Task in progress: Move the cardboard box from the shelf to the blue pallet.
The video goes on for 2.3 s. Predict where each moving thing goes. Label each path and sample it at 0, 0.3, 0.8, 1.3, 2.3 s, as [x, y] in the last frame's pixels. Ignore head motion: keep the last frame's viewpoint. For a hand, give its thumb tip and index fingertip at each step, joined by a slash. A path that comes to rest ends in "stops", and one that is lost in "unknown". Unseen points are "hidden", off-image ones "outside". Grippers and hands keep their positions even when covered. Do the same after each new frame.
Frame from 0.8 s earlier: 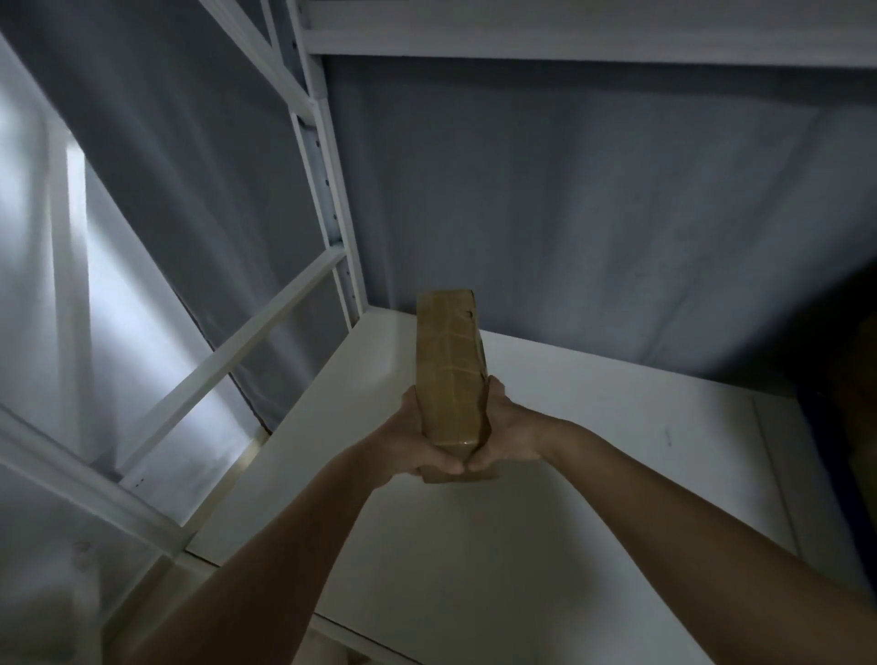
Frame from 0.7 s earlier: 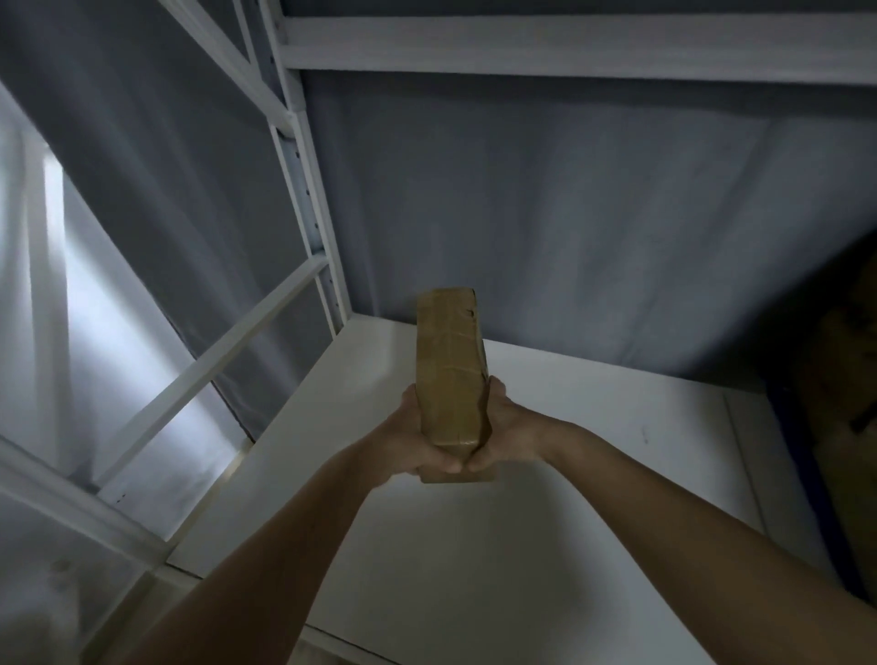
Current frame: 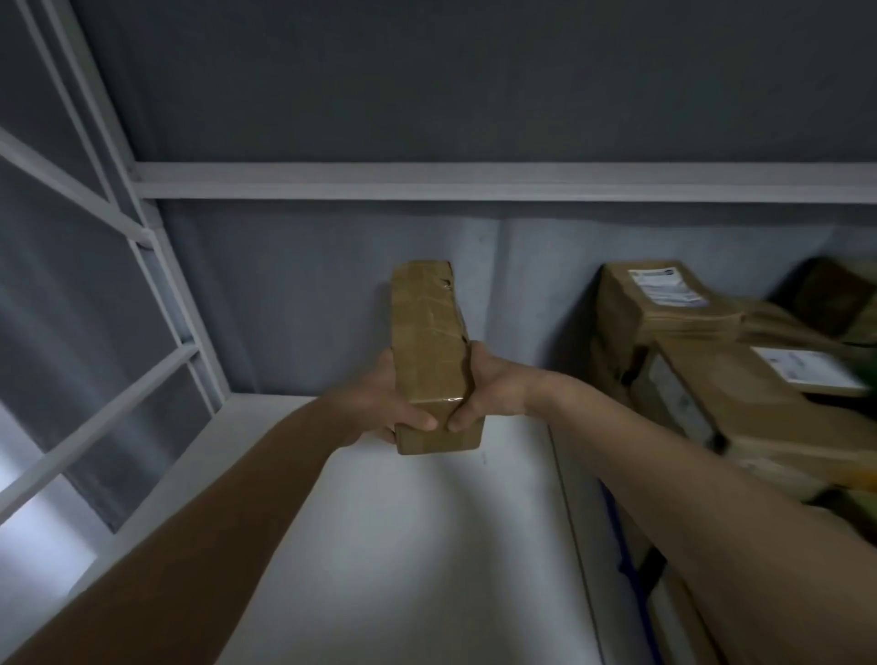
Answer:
narrow taped brown cardboard box: [432, 354] [530, 297] [839, 241] outside outside
left hand: [441, 430]/[428, 355] [543, 371]/[517, 299] [846, 314]/[799, 247] outside outside
right hand: [446, 430]/[461, 355] [551, 372]/[556, 297] [866, 326]/[854, 254] outside outside

